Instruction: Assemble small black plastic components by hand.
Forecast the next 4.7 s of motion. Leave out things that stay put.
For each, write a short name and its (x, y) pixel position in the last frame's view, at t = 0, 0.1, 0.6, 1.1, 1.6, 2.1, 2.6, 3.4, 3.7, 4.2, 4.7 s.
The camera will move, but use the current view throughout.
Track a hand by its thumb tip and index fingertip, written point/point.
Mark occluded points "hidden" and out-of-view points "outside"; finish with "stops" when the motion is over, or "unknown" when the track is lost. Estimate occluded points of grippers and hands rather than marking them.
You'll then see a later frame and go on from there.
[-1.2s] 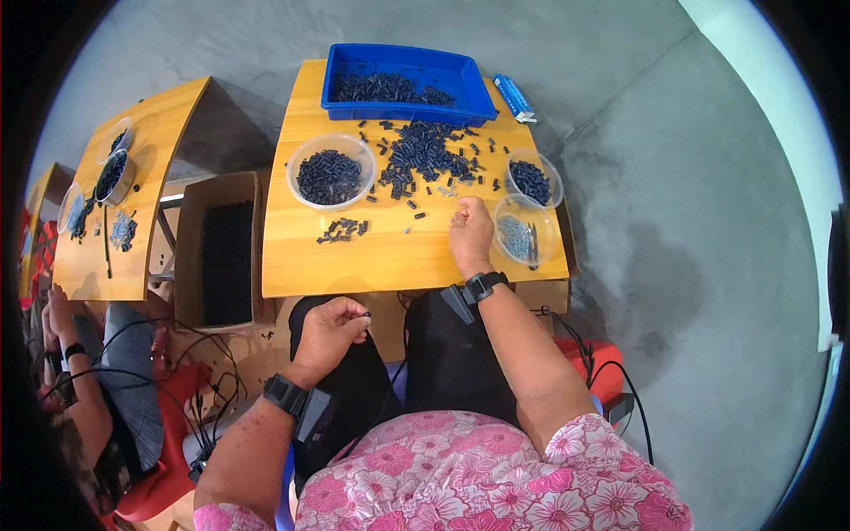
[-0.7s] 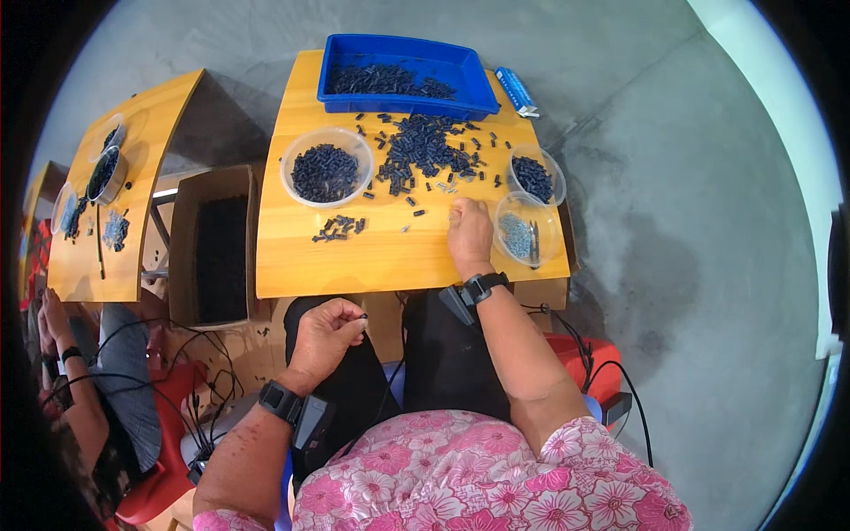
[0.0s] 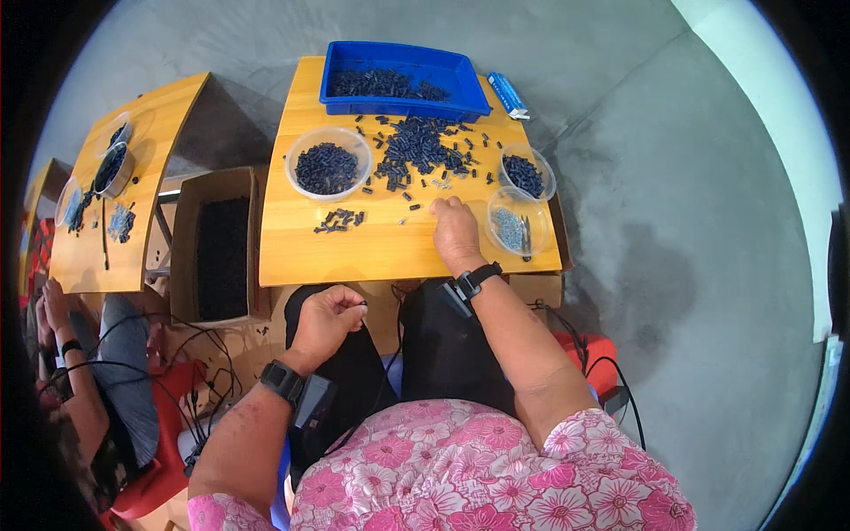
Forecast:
small black plastic component: (364, 303) (365, 302) (380, 296) (424, 309) (421, 311) (422, 315) (418, 309) stops
left hand: (364, 309)/(362, 309) (365, 308)/(364, 307) (378, 303)/(378, 300) (422, 318)/(423, 311) (419, 322)/(420, 313) (422, 326)/(421, 319) (415, 320)/(416, 311) stops
right hand: (445, 219)/(436, 210) (445, 220)/(437, 209) (435, 252)/(432, 229) (443, 295)/(445, 268) (436, 302)/(438, 281) (431, 306)/(432, 295) (429, 307)/(426, 294) (435, 295)/(423, 287) (426, 304)/(413, 299) (423, 304)/(419, 296) (423, 309)/(418, 303)

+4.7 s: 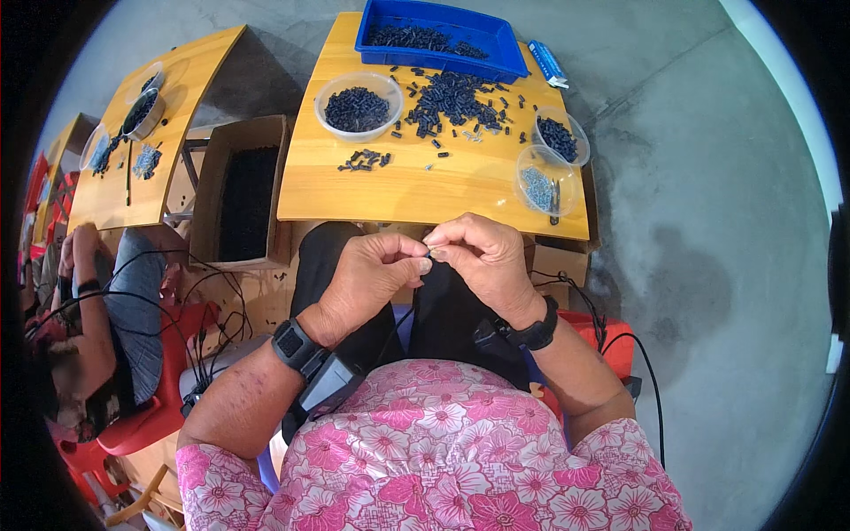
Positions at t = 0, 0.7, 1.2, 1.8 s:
small black plastic component: (428, 254) (424, 247) (419, 256) (379, 245)
left hand: (426, 263)/(428, 259) (419, 253)/(425, 249) (416, 261)/(419, 259) (378, 252)/(378, 248)
right hand: (437, 250)/(432, 241) (435, 251)/(430, 241) (433, 257)/(428, 251) (464, 199)/(460, 186)

